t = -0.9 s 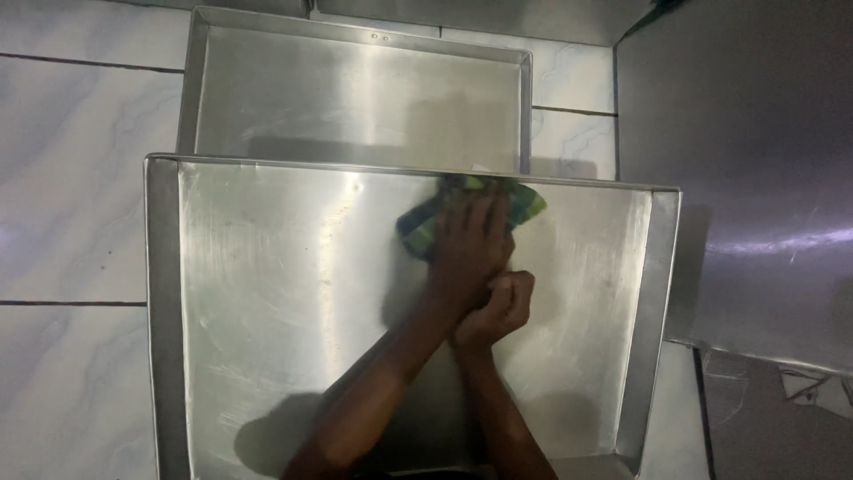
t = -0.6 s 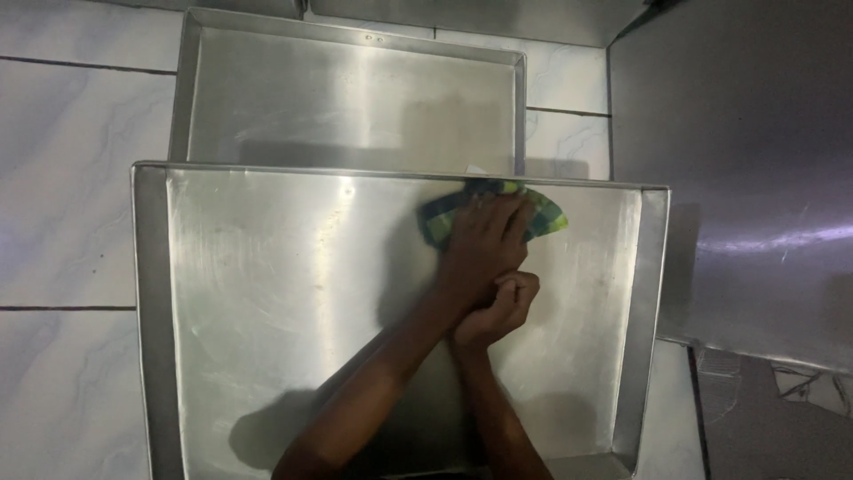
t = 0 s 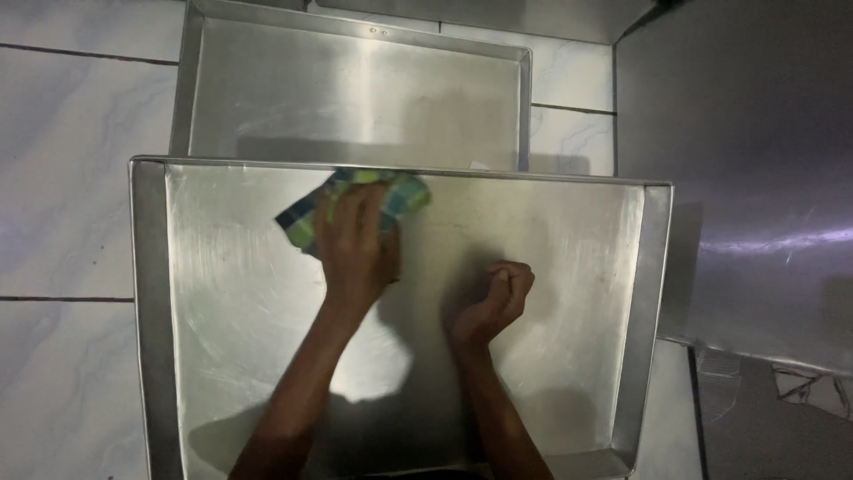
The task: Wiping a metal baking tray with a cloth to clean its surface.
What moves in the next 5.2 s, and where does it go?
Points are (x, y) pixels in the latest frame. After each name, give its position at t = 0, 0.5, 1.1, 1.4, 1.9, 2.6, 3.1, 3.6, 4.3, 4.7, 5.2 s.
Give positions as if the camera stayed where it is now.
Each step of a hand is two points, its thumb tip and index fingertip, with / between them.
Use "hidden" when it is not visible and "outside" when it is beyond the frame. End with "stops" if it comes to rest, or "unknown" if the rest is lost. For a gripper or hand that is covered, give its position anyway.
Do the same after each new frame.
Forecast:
green and blue checkered cloth: (352, 209) (211, 202) (318, 205) (371, 209) (463, 209) (389, 206) (256, 207) (206, 204) (289, 205) (395, 209) (482, 204)
left hand: (392, 214)/(387, 184) (230, 197)/(211, 169) (361, 215)/(354, 178) (405, 222)/(409, 187) (494, 226)/(510, 194) (423, 221)/(431, 188) (310, 205)/(300, 176) (221, 194)/(181, 170) (320, 180)/(281, 174) (439, 199)/(414, 181) (515, 201)/(519, 178)
right hand: (504, 269)/(488, 277) (498, 264)/(482, 269) (493, 265)/(477, 271) (492, 267)/(477, 269) (509, 270)/(492, 275) (502, 269)/(487, 274) (500, 270)/(487, 274) (503, 267)/(486, 273) (495, 268)/(479, 273) (495, 265)/(475, 272) (522, 280)/(505, 290)

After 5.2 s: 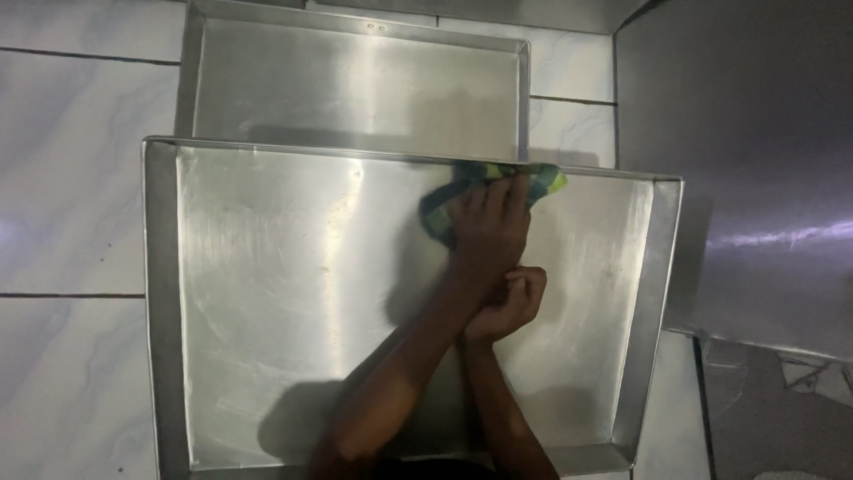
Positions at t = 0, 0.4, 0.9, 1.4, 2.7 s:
green and blue checkered cloth: (485, 199) (520, 196) (461, 196) (387, 205) (567, 240)
large metal baking tray: (405, 312) (403, 310) (406, 309) (406, 312) (387, 320)
left hand: (518, 196)/(522, 172) (554, 192)/(563, 177) (494, 185)/(500, 165) (419, 191)/(418, 167) (584, 310)/(597, 279)
right hand: (525, 275)/(508, 285) (528, 276)/(512, 280) (513, 269)/(493, 275) (506, 273)/(488, 275) (440, 351)/(444, 327)

